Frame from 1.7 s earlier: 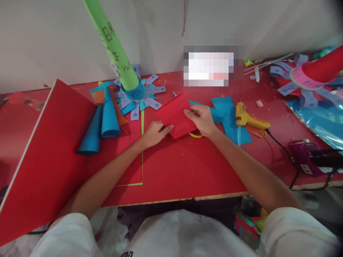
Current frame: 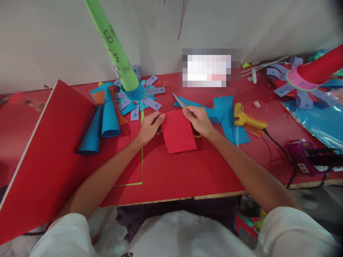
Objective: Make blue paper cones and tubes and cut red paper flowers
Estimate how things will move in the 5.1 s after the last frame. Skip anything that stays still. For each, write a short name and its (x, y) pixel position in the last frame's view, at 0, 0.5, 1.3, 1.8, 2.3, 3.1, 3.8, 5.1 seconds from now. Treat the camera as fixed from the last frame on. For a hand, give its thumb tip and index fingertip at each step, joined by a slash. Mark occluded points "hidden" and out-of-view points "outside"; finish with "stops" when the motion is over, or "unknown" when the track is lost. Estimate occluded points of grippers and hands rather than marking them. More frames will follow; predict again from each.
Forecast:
small red paper sheet: (178, 131) (178, 131) (179, 131) (178, 131) (179, 132) (178, 131) (176, 125) (177, 120)
left hand: (166, 114)/(162, 123) (166, 114)/(161, 123) (167, 114)/(162, 123) (166, 114)/(162, 123) (166, 114)/(161, 124) (164, 113)/(159, 126) (167, 116)/(159, 133) (176, 126)/(162, 138)

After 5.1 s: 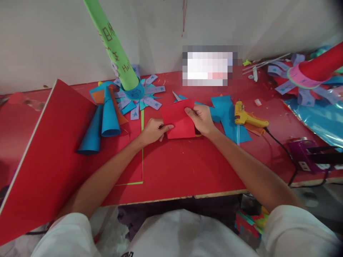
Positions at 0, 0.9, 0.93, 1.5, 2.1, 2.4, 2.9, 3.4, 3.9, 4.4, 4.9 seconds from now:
small red paper sheet: (177, 119) (182, 113) (182, 113) (180, 108) (175, 115) (175, 116) (179, 126) (180, 130) (178, 121) (170, 106) (169, 109)
left hand: (176, 125)/(163, 137) (174, 123)/(165, 130) (174, 123)/(165, 130) (173, 123)/(167, 128) (168, 116)/(167, 117) (171, 120)/(167, 124) (170, 120)/(165, 124) (163, 111)/(165, 113) (175, 125)/(167, 132) (176, 126)/(169, 135) (168, 115)/(162, 125)
right hand: (185, 107)/(190, 117) (191, 102)/(188, 109) (191, 102)/(189, 109) (183, 108)/(183, 113) (176, 113)/(176, 116) (175, 115)/(174, 116) (177, 113)/(183, 119) (175, 115)/(181, 121) (179, 112)/(183, 119) (175, 114)/(181, 121) (175, 116)/(181, 122)

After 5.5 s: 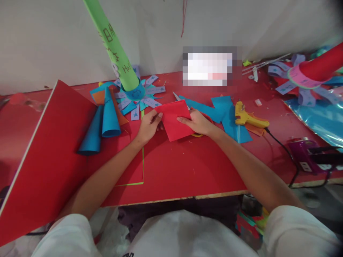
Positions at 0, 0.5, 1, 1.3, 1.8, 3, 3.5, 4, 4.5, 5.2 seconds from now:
small red paper sheet: (175, 120) (182, 129) (183, 132) (183, 132) (183, 133) (173, 104) (170, 109) (166, 99) (156, 90) (127, 41)
left hand: (165, 113)/(161, 120) (168, 116)/(168, 118) (169, 117)/(166, 118) (168, 116)/(162, 117) (168, 117)/(162, 118) (175, 125)/(170, 129) (163, 113)/(159, 118) (165, 113)/(162, 123) (157, 108)/(154, 114) (149, 70)/(145, 86)
right hand: (174, 118)/(174, 117) (176, 116)/(179, 121) (177, 114)/(178, 119) (178, 114)/(178, 119) (177, 115)/(178, 119) (182, 109)/(182, 113) (180, 111)/(183, 113) (194, 104)/(193, 98) (191, 120)/(194, 110) (181, 132)/(184, 130)

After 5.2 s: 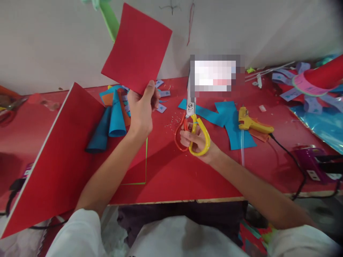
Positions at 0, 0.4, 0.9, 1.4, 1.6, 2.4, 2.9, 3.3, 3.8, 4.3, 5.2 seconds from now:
small red paper sheet: (138, 49) (139, 40) (144, 44) (144, 48) (145, 46) (148, 42) (172, 62) (171, 62) (171, 65) (171, 62) (182, 56)
scissors with red and yellow handles: (191, 113) (189, 114) (200, 114) (197, 115) (196, 116) (188, 120) (190, 122) (190, 123) (193, 120) stops
left hand: (157, 75)/(152, 89) (157, 77)/(154, 95) (160, 82)/(156, 96) (162, 82)/(160, 102) (164, 83)/(162, 103) (168, 88)/(167, 106) (186, 101)/(180, 123) (184, 101)/(178, 125) (181, 104)/(171, 124) (180, 103)/(171, 125) (178, 101)/(172, 113)
right hand: (185, 133)/(187, 132) (194, 129)/(189, 140) (186, 132)/(188, 136) (201, 130)/(188, 137) (198, 134)/(182, 137) (187, 141)/(175, 138) (189, 143)/(178, 139) (190, 142)/(179, 139) (192, 138)/(183, 137) (191, 138)/(182, 137) (191, 136)/(185, 136)

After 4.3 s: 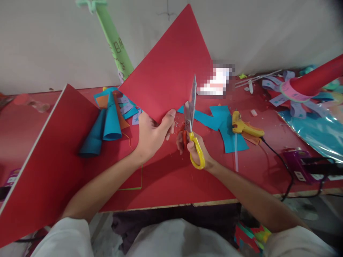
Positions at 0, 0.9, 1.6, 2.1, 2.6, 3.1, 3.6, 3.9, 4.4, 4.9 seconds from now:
small red paper sheet: (169, 69) (180, 64) (177, 63) (173, 59) (175, 60) (179, 65) (180, 69) (178, 70) (178, 67) (178, 65)
left hand: (177, 109)/(168, 130) (175, 106)/(169, 118) (180, 106)/(170, 123) (176, 104)/(166, 120) (176, 106)/(167, 124) (177, 108)/(167, 122) (180, 109)/(166, 125) (179, 109)/(167, 123) (179, 106)/(165, 121) (177, 104)/(165, 117)
right hand: (189, 143)/(179, 141) (188, 141)/(182, 140) (185, 143)/(179, 142) (187, 142)/(180, 141) (188, 140)/(181, 140) (188, 139)/(182, 138) (190, 139)/(179, 137) (191, 138)/(181, 137) (191, 137)/(184, 139) (190, 136)/(187, 140)

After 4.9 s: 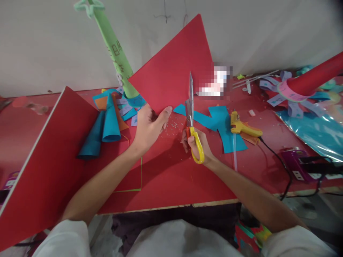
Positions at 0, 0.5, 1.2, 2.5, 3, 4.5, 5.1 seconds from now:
small red paper sheet: (175, 68) (174, 70) (172, 70) (172, 80) (172, 86) (169, 91) (167, 95)
scissors with red and yellow handles: (191, 121) (190, 120) (187, 122) (187, 121) (187, 121) stops
left hand: (175, 106)/(163, 119) (169, 103)/(161, 112) (159, 94)/(154, 101) (158, 91)/(149, 103) (161, 97)/(151, 105) (159, 92)/(153, 98) (162, 96)/(154, 105)

